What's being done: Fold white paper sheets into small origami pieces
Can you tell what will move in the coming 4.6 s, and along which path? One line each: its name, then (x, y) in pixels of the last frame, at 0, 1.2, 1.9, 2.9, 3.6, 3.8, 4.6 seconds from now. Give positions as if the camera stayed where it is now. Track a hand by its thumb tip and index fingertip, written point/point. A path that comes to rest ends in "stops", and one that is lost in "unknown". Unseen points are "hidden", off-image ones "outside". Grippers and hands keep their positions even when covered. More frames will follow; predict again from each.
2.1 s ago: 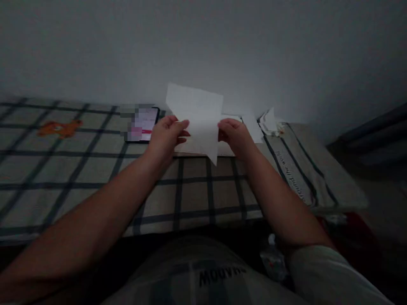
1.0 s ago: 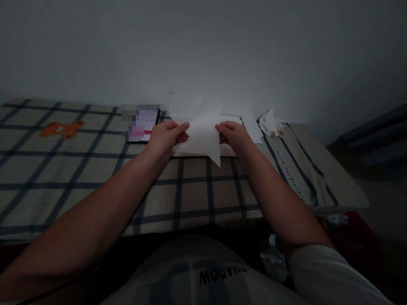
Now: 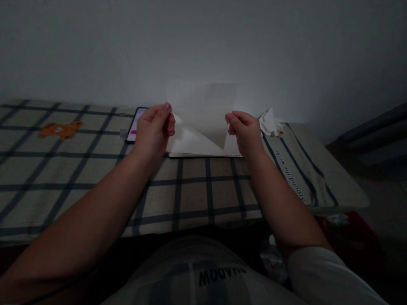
folded white paper sheet: (202, 110) (202, 118) (209, 118) (200, 119) (190, 110) stops
left hand: (171, 103)/(169, 114) (188, 119)/(187, 123) (197, 135)/(194, 130) (201, 144)/(184, 147) (198, 134)/(182, 139) (197, 132)/(186, 138) (198, 134)/(186, 139)
right hand: (226, 113)/(225, 118) (220, 116)/(223, 117) (220, 119)/(226, 117) (211, 125)/(216, 130) (199, 141)/(202, 145) (197, 144)/(200, 148) (198, 137)/(200, 143)

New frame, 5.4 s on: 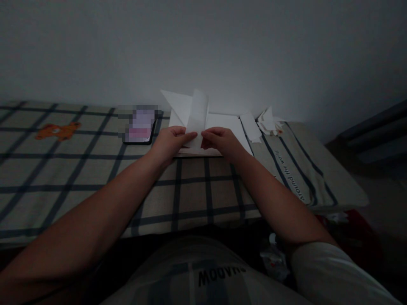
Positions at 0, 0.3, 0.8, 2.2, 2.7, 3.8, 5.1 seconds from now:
folded white paper sheet: (191, 114) (194, 117) (194, 118) (195, 124) (193, 122) (195, 128) (195, 128)
left hand: (198, 135)/(194, 137) (199, 137)/(195, 139) (198, 135)/(188, 141) (195, 131)/(185, 137) (194, 129)/(184, 136) (194, 131)/(186, 136) (198, 136)/(195, 135)
right hand: (201, 132)/(202, 138) (202, 131)/(203, 135) (203, 127)/(204, 134) (204, 127)/(206, 135) (204, 127)/(204, 133) (205, 127)/(205, 130) (209, 123)/(209, 127)

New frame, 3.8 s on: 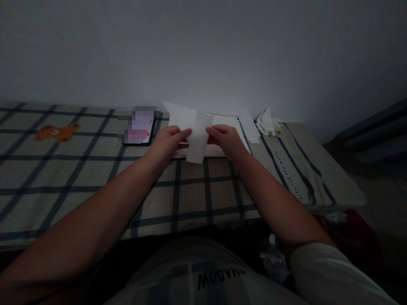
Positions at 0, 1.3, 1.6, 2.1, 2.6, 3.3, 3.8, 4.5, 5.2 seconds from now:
folded white paper sheet: (194, 129) (194, 129) (194, 129) (194, 131) (194, 130) (194, 120) (194, 119) (190, 112) (194, 111)
left hand: (193, 132)/(186, 137) (198, 137)/(194, 137) (198, 138)/(194, 139) (198, 138)/(192, 140) (197, 137)/(192, 139) (195, 136)/(187, 138) (198, 141)/(189, 140) (195, 136)/(186, 137) (197, 139)/(192, 139)
right hand: (205, 128)/(204, 131) (208, 125)/(209, 128) (210, 123)/(209, 128) (210, 124)/(213, 126) (209, 124)/(210, 127) (201, 133)/(204, 135) (202, 132)/(207, 134) (197, 140)/(202, 139) (198, 144)/(203, 142)

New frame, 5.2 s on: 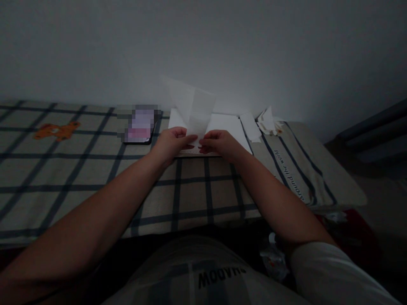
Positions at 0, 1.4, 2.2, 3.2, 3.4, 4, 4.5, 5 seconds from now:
folded white paper sheet: (194, 109) (198, 122) (195, 124) (195, 128) (196, 129) (194, 128) (195, 129) (195, 136)
left hand: (198, 138)/(192, 138) (200, 144)/(190, 146) (195, 133)/(189, 137) (196, 136)/(190, 139) (198, 138)/(194, 140) (195, 136)/(186, 141) (188, 128)/(186, 136) (182, 124)/(176, 129)
right hand: (198, 142)/(203, 141) (212, 124)/(214, 123) (200, 136)/(201, 137) (203, 132)/(207, 133) (207, 126)/(209, 132) (203, 132)/(207, 137) (205, 129)/(206, 136) (206, 134)/(208, 141)

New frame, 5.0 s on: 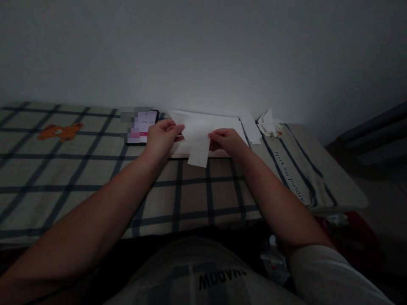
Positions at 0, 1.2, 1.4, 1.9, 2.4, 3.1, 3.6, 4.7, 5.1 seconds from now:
folded white paper sheet: (196, 137) (202, 151) (201, 155) (200, 151) (197, 146) (198, 154) (197, 156) (194, 146) (194, 146)
left hand: (184, 126)/(178, 130) (196, 138)/(195, 124) (200, 140)/(198, 144) (195, 135)/(196, 137) (190, 130)/(190, 131) (197, 138)/(195, 140) (199, 141)/(198, 142) (188, 129)/(186, 130) (186, 128)/(183, 131)
right hand: (207, 135)/(209, 142) (205, 141)/(206, 144) (203, 143)/(204, 146) (202, 139)/(203, 144) (208, 136)/(209, 142) (208, 144)/(208, 146) (201, 143)/(202, 145) (213, 141)/(215, 143) (215, 142)/(218, 144)

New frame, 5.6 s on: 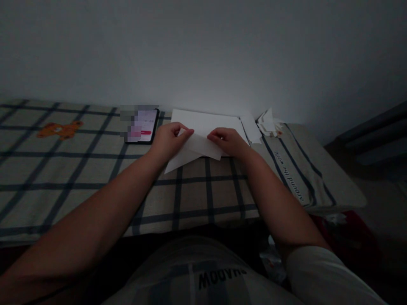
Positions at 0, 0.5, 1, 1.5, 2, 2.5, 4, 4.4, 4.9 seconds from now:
folded white paper sheet: (193, 148) (196, 143) (198, 143) (204, 144) (204, 148) (203, 155) (202, 153) stops
left hand: (192, 131)/(188, 135) (179, 116)/(183, 125) (194, 135)/(192, 136) (198, 144)/(199, 137) (200, 147)/(200, 139) (198, 140)/(199, 136) (197, 140)/(197, 132) (198, 142)/(197, 130) (197, 140)/(196, 129)
right hand: (208, 137)/(209, 142) (211, 135)/(214, 141) (211, 137)/(208, 135) (214, 133)/(209, 130) (198, 146)/(198, 132) (201, 139)/(199, 141) (206, 131)/(209, 137) (203, 132)/(206, 138) (204, 133)/(212, 142)

